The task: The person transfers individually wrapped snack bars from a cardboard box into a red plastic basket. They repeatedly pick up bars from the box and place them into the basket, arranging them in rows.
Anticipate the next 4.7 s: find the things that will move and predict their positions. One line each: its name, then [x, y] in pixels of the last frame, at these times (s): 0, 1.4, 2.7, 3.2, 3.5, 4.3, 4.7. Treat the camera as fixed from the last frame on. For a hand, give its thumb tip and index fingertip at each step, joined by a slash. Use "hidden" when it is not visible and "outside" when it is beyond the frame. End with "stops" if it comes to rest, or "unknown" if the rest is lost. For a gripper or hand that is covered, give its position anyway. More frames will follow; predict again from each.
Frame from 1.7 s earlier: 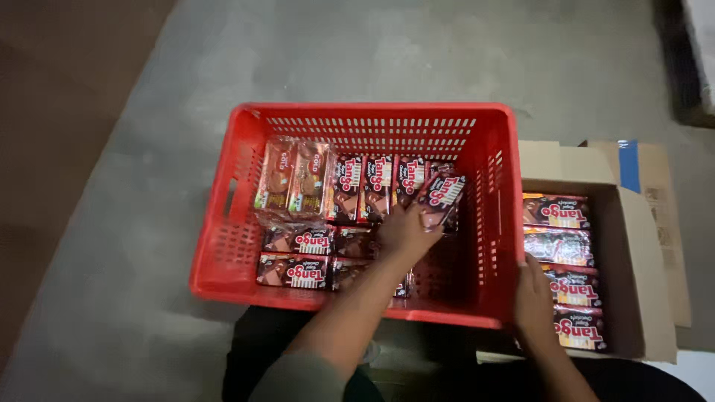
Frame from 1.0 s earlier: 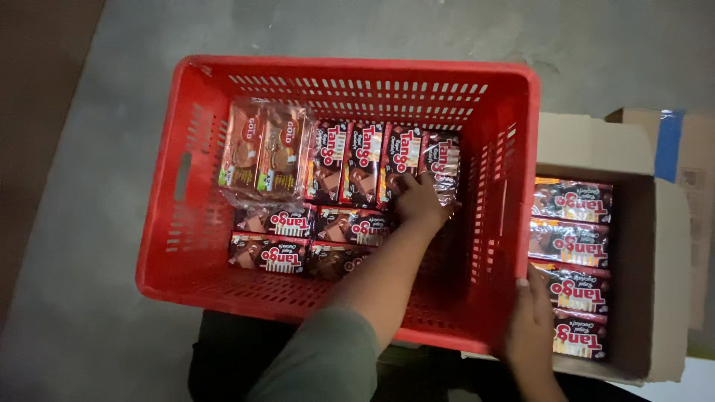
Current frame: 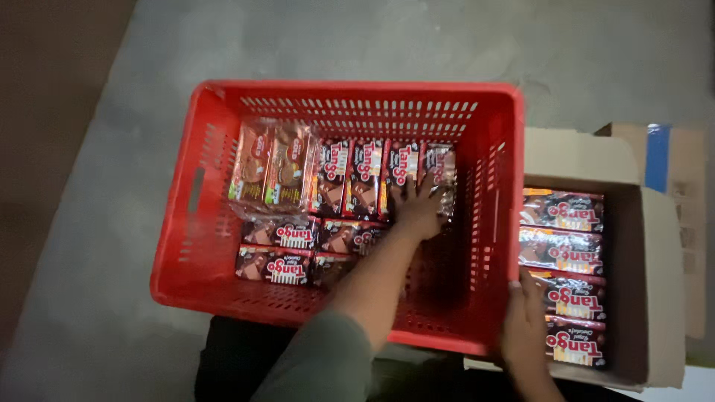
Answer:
Tango chocolate wafer pack: [570, 341] [570, 341] [548, 340] [595, 369] outside outside [330, 226]
left hand: [442, 222]/[444, 188] [428, 329]/[433, 327] [430, 329]/[434, 330] [430, 333]/[432, 335] [430, 353]/[432, 338] outside/[362, 378] [337, 264]/[321, 237]
right hand: [519, 285]/[522, 269] [560, 350]/[561, 319] [561, 334]/[562, 304] outside/[631, 346] outside/[650, 397] outside/[405, 392] [481, 292]/[510, 253]

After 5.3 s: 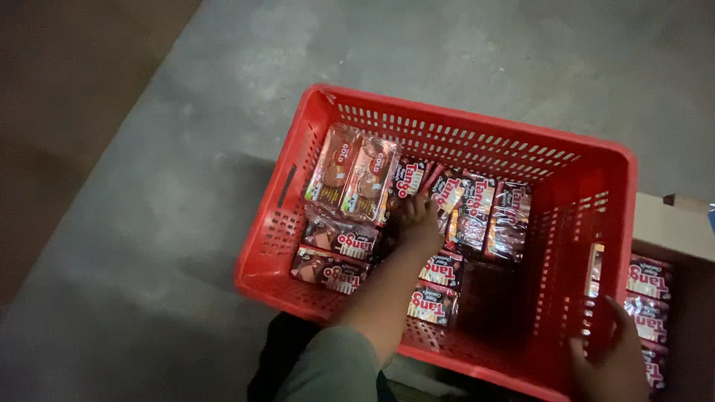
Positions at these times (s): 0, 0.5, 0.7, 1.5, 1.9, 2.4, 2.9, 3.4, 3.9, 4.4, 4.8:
red plastic basket: [438, 237] [443, 242] [444, 242] [446, 241] [434, 238] [422, 231] stops
Tango chocolate wafer pack: [438, 203] [409, 196] [410, 193] [409, 190] [405, 195] stops
Tango chocolate wafer pack: [644, 383] [644, 383] [644, 383] [644, 383] [644, 383] [644, 383] [644, 383] [625, 363] [620, 364] [628, 373] outside
left hand: [438, 238]/[436, 204] [431, 228]/[411, 194] [428, 227]/[409, 188] [431, 216]/[409, 181] [477, 316]/[466, 300] [479, 365]/[474, 345] [481, 357]/[477, 352] [470, 344]/[471, 342] [470, 346]/[471, 342] [470, 342]/[471, 341] [480, 354]/[478, 351]
right hand: [575, 338]/[605, 300] [579, 340]/[607, 303] [582, 339]/[607, 307] [580, 341]/[609, 305] [580, 344]/[603, 304] [594, 378]/[611, 336] [651, 389]/[652, 352] [621, 361]/[635, 350] [615, 364]/[631, 348] [622, 373]/[634, 350] outside

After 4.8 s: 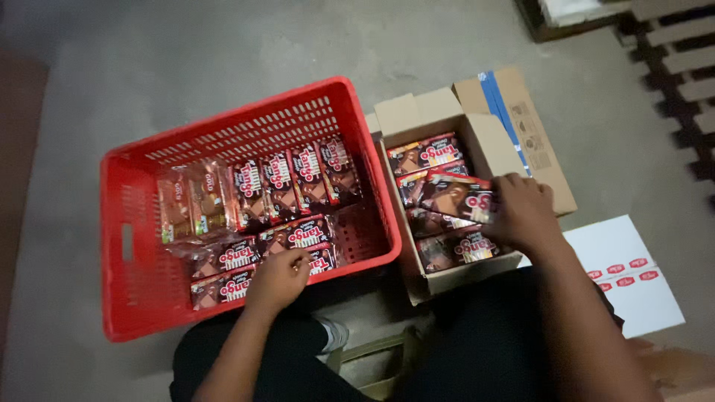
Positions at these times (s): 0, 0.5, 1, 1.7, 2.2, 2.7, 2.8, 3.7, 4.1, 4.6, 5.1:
red plastic basket: [248, 210] [248, 210] [248, 210] [262, 204] [276, 204] [276, 204] [277, 203] [258, 201] [243, 204] [249, 207] [249, 207]
Tango chocolate wafer pack: [460, 198] [388, 276] [305, 289] [257, 181] [283, 176] [278, 179] stops
left hand: [306, 262]/[312, 262] [327, 318]/[311, 266] [302, 333]/[290, 291] [276, 196]/[256, 190] [304, 193]/[280, 184] [282, 191]/[260, 176] [282, 188]/[259, 175] [279, 225]/[285, 218] [281, 262]/[289, 259] [291, 261]/[297, 261] [289, 256]/[295, 261]
right hand: [478, 227]/[492, 188] [439, 301]/[420, 240] [355, 292]/[325, 252] [349, 209]/[369, 162] [359, 206]/[381, 157] [358, 206]/[381, 157] [362, 207]/[383, 157] [356, 206]/[369, 158] [365, 211]/[369, 167] [467, 228]/[452, 213] [447, 204]/[438, 170]

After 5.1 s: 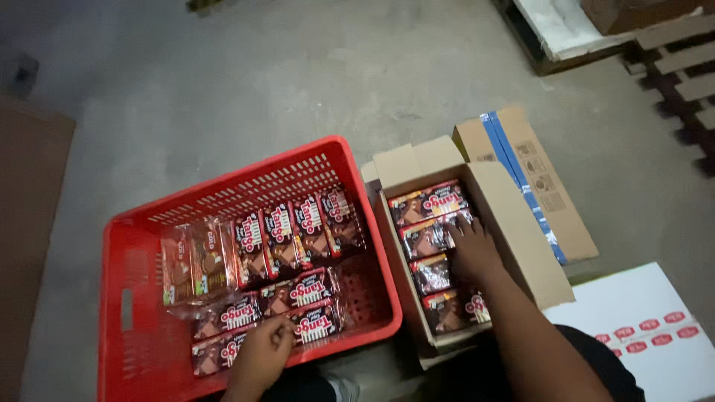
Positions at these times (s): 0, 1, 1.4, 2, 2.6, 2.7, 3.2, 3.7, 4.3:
red plastic basket: [246, 274] [246, 274] [246, 274] [246, 274] [246, 274] [260, 271] stops
Tango chocolate wafer pack: [436, 236] [440, 246] [444, 260] [319, 393] [267, 360] [256, 341] [273, 245] [308, 229] [306, 228]
left hand: [289, 331]/[296, 336] [284, 328]/[291, 331] [281, 340]/[282, 341] outside/[258, 364] outside/[249, 367] [261, 393]/[237, 354] [287, 269]/[272, 261] [331, 252]/[303, 236] [329, 261]/[315, 227]
right hand: [458, 260]/[446, 223] [462, 263]/[465, 236] [466, 297]/[475, 241] outside/[359, 353] [340, 334]/[331, 304] [360, 286]/[375, 247] [357, 259]/[381, 237] [358, 255]/[383, 243] [360, 254]/[379, 243]

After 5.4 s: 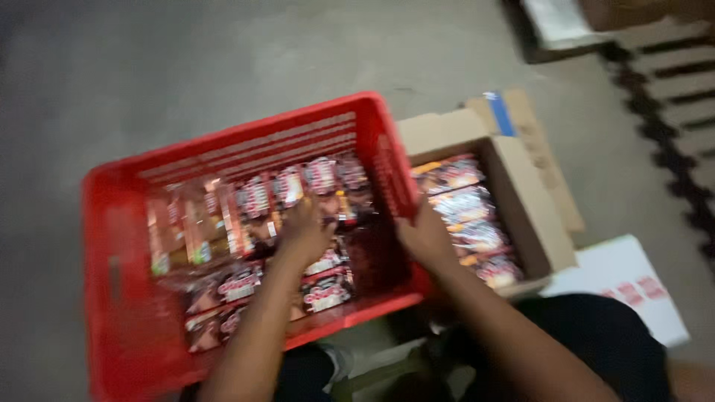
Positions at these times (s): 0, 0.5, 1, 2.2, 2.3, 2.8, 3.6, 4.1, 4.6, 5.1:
red plastic basket: [255, 251] [246, 240] [260, 240] [260, 240] [260, 240] [260, 240] [260, 240] [277, 233] [279, 236] [270, 242]
Tango chocolate wafer pack: [447, 174] [447, 174] [447, 174] [448, 181] [448, 183] [480, 191] [391, 334] [328, 294] [332, 209] [360, 187]
left hand: [333, 226]/[313, 194] [344, 300]/[345, 296] [346, 302]/[348, 300] [345, 295]/[347, 307] [344, 295]/[349, 301] [354, 294]/[356, 295] [368, 392]/[366, 327] [320, 353]/[303, 325] [346, 242]/[321, 232] [379, 210]/[347, 192]
right hand: [396, 219]/[409, 200] [406, 222]/[403, 207] [456, 230]/[456, 224] [462, 198]/[462, 173] [463, 195]/[464, 175] [503, 229]/[512, 176] [437, 353]/[402, 289] [416, 254]/[423, 221] [409, 228]/[422, 229] [412, 227]/[423, 219]

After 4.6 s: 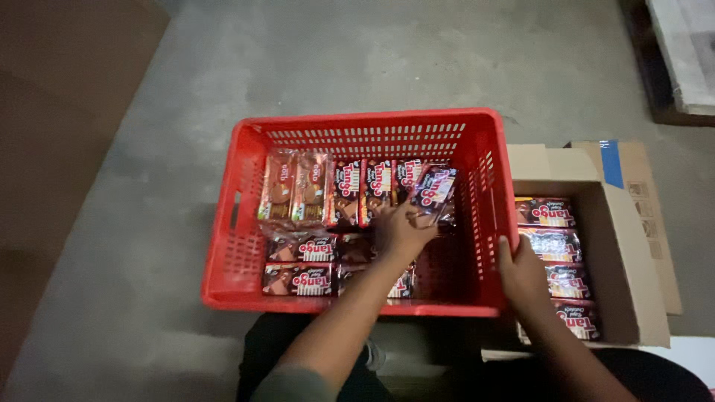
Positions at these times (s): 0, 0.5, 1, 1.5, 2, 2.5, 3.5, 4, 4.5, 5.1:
Tango chocolate wafer pack: [429, 198] [446, 191] [442, 191] stops
Tango chocolate wafer pack: [562, 320] [562, 320] [562, 320] [562, 320] [562, 320] [562, 320] [562, 320] [538, 321] [539, 321] [541, 313]
left hand: [437, 229]/[414, 214] [460, 217]/[433, 192] [456, 209]/[431, 197] [443, 200]/[441, 179] [445, 199]/[443, 178] [423, 232]/[418, 225] [416, 282]/[412, 285] [410, 272]/[411, 278] stops
right hand: [497, 235]/[506, 243] [501, 234]/[510, 233] [499, 233]/[502, 233] [500, 237]/[507, 236] [501, 237]/[504, 234] [504, 239]/[502, 244] [549, 308]/[542, 285] [539, 323]/[532, 299] [544, 315]/[539, 294] [556, 310]/[545, 284]

